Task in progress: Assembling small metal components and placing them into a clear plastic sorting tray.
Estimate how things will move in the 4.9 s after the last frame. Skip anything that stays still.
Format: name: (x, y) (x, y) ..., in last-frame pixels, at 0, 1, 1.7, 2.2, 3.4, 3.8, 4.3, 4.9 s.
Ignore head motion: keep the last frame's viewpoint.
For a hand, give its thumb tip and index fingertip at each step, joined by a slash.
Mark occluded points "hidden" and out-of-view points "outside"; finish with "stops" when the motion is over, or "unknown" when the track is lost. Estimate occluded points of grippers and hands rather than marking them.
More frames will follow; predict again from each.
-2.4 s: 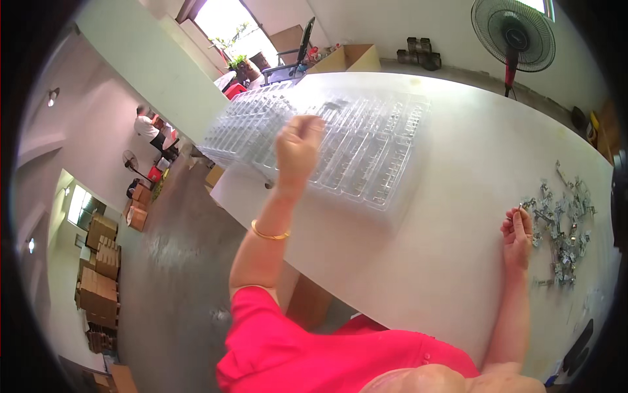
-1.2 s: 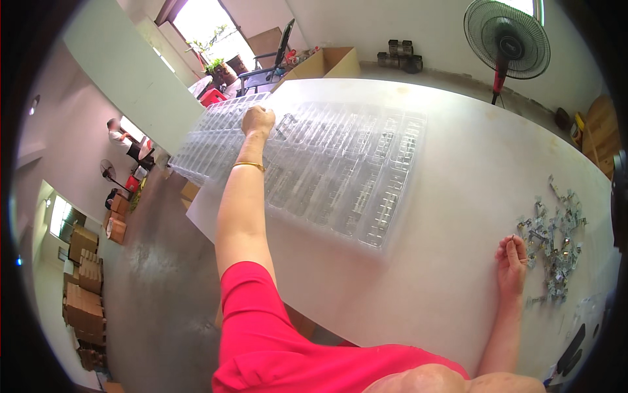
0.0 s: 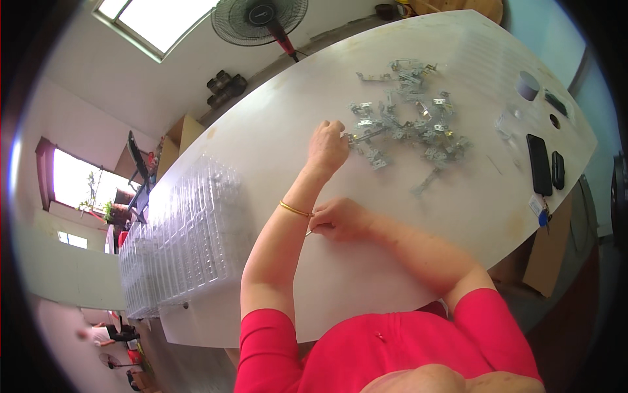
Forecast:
small metal pin: (309, 233) (310, 231) (311, 230) (309, 232) hidden (309, 231) (314, 200) (321, 181)
bent metal bracket: hidden hidden hidden hidden (353, 128) (343, 138) (297, 185) (303, 181)
tangled bunch of metal brackets: (371, 133) (367, 144) (354, 142) stops
left hand: (342, 136)/(342, 130) (342, 147)/(343, 149) (319, 154)/(321, 156) (317, 157)/(317, 158) (350, 135)/(344, 137) (328, 135)/(324, 138) (282, 193)/(283, 201) (304, 184)/(299, 185)
right hand: (320, 228)/(316, 229) (318, 228)/(320, 230) (318, 228)/(318, 228) (318, 228)/(318, 229) (315, 229)/(307, 226) (318, 229)/(314, 228) (320, 202)/(317, 203) (326, 184)/(322, 188)

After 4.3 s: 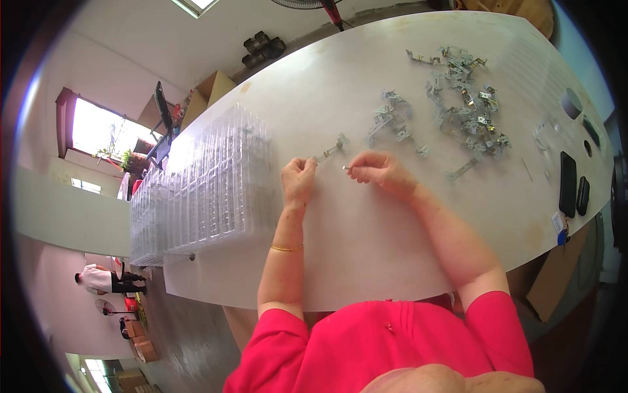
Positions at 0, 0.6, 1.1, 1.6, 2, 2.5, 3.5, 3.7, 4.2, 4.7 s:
small metal pin: (347, 168) (357, 150) (360, 146) (360, 149) (357, 145) (353, 153) (367, 142) (360, 149) (357, 155) (352, 154)
bent metal bracket: (329, 151) (336, 148) (354, 155) (354, 156) (344, 156) (342, 155) (356, 165) (339, 155) (342, 157) (348, 163)
left hand: (313, 157)/(312, 165) (336, 151)/(332, 151) (352, 163)/(349, 165) (351, 162)/(354, 158) (345, 161)/(344, 156) (343, 162)/(340, 154) (353, 167)/(353, 162) (337, 159)/(340, 157) (339, 159)/(339, 155) (343, 166)/(343, 160)
right hand: (352, 171)/(349, 171) (363, 153)/(357, 157) (365, 148)/(360, 148) (366, 153)/(361, 152) (364, 151)/(359, 151) (361, 157)/(356, 159) (368, 150)/(367, 151) (366, 155)/(365, 158) (361, 160)/(363, 163) (367, 158)/(358, 157)

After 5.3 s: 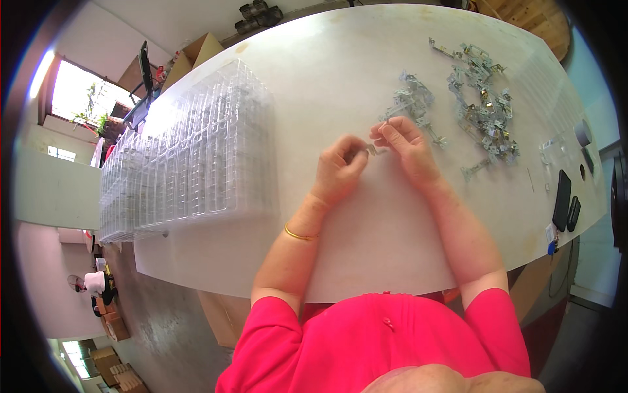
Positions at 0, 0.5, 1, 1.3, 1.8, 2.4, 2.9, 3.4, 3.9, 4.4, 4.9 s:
small metal pin: (385, 121) (376, 131) (384, 121) (367, 132) (362, 137) (362, 139) (364, 141) (363, 135) (366, 135) (367, 138) (375, 128)
bent metal bracket: (371, 148) (357, 144) (350, 131) (345, 134) (353, 138) (353, 137) (358, 143) (352, 136) (364, 143) (362, 155) (363, 149)
left hand: (364, 156)/(366, 151) (342, 131)/(361, 137) (339, 129)/(350, 119) (338, 131)/(352, 131) (345, 135)/(356, 141) (346, 136)/(354, 141) (361, 145)/(360, 144) (341, 133)/(355, 141) (360, 144)/(363, 145) (371, 155)/(365, 154) (365, 149)/(362, 141)
right hand: (382, 130)/(379, 131) (376, 140)/(376, 138) (383, 127)/(378, 129) (371, 139)/(367, 139) (367, 143)/(366, 143) (367, 146)/(368, 146) (369, 145)/(372, 141) (370, 140)/(369, 140) (375, 140)/(370, 139) (374, 140)/(368, 138) (380, 133)/(375, 133)

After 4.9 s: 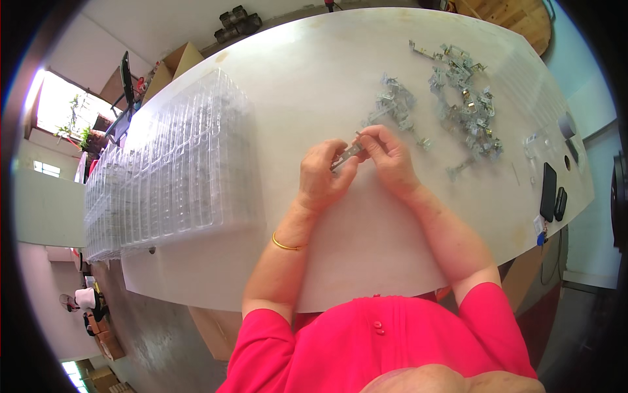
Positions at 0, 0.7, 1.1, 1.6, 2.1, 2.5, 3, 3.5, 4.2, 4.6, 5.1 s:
small metal pin: (358, 134) (349, 142) (347, 150) (347, 143) (356, 137) (364, 128) (368, 129) (372, 129) (370, 129) (361, 130) (360, 131)
bent metal bracket: (346, 155) (342, 130) (345, 136) (328, 139) (333, 141) (315, 144) (126, 212) (136, 203) hidden hidden hidden
left hand: (349, 156)/(345, 147) (343, 148)/(337, 133) (344, 148)/(338, 136) (323, 146)/(319, 150) (328, 145)/(321, 145) (306, 159)/(299, 154) (120, 207)/(123, 211) (133, 201)/(133, 207) (171, 213)/(178, 226) outside outside
right hand: (363, 139)/(358, 139) (359, 146)/(358, 141) (353, 154)/(352, 150) (356, 150)/(357, 146) (362, 142)/(362, 144) (369, 132)/(367, 136) (375, 135)/(372, 138) (376, 133)/(373, 137) (375, 133)/(372, 137) (366, 136)/(364, 140) (364, 136)/(363, 140)

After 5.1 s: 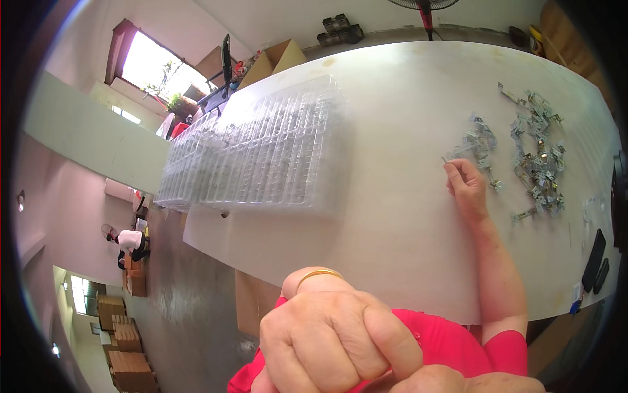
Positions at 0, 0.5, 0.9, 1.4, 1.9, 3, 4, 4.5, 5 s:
small metal pin: (444, 160) (415, 181) (410, 197) (412, 193) (413, 189) (463, 131) (424, 151) (428, 148) (436, 141)
bent metal bracket: hidden (457, 151) (462, 143) (463, 141) (439, 138) (411, 153) (413, 156) (422, 162) (413, 154)
left hand: outside/(309, 380) (362, 299)/(403, 290) (459, 147)/(450, 139) (460, 150)/(455, 144) (436, 139)/(437, 140) (406, 150)/(415, 153) (412, 157)/(414, 156) (419, 164)/(420, 160) (406, 154)/(413, 156)
right hand: (447, 166)/(446, 170) (422, 185)/(423, 183) (417, 199)/(419, 201) (415, 197)/(412, 196) (422, 194)/(422, 193) (465, 136)/(464, 137) (431, 156)/(432, 151) (430, 155)/(431, 154) (436, 147)/(436, 148)

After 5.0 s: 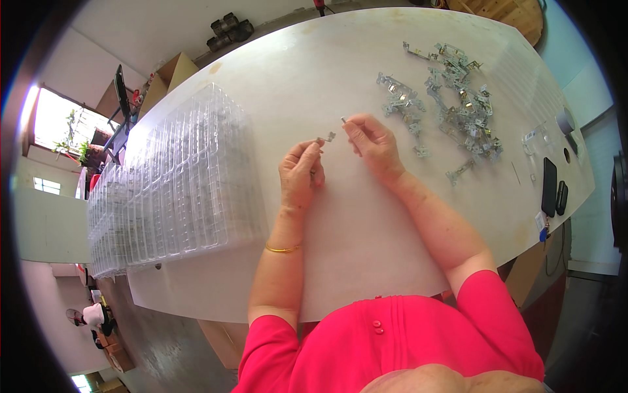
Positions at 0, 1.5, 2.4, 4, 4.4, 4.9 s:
small metal pin: (344, 121) (341, 128) (342, 123) (340, 121) (330, 135) (329, 137)
bent metal bracket: (322, 141) (341, 150) (323, 138) (323, 145) (317, 141) (324, 146)
left hand: (315, 144)/(323, 144) (337, 157)/(338, 157) (313, 142)/(320, 127) (326, 148)/(326, 159) (310, 142)/(320, 154) (321, 147)/(327, 158)
right hand: (347, 127)/(346, 129) (343, 134)/(339, 139) (349, 126)/(344, 132) (341, 132)/(340, 129) (336, 140)/(335, 142) (339, 141)/(336, 139)

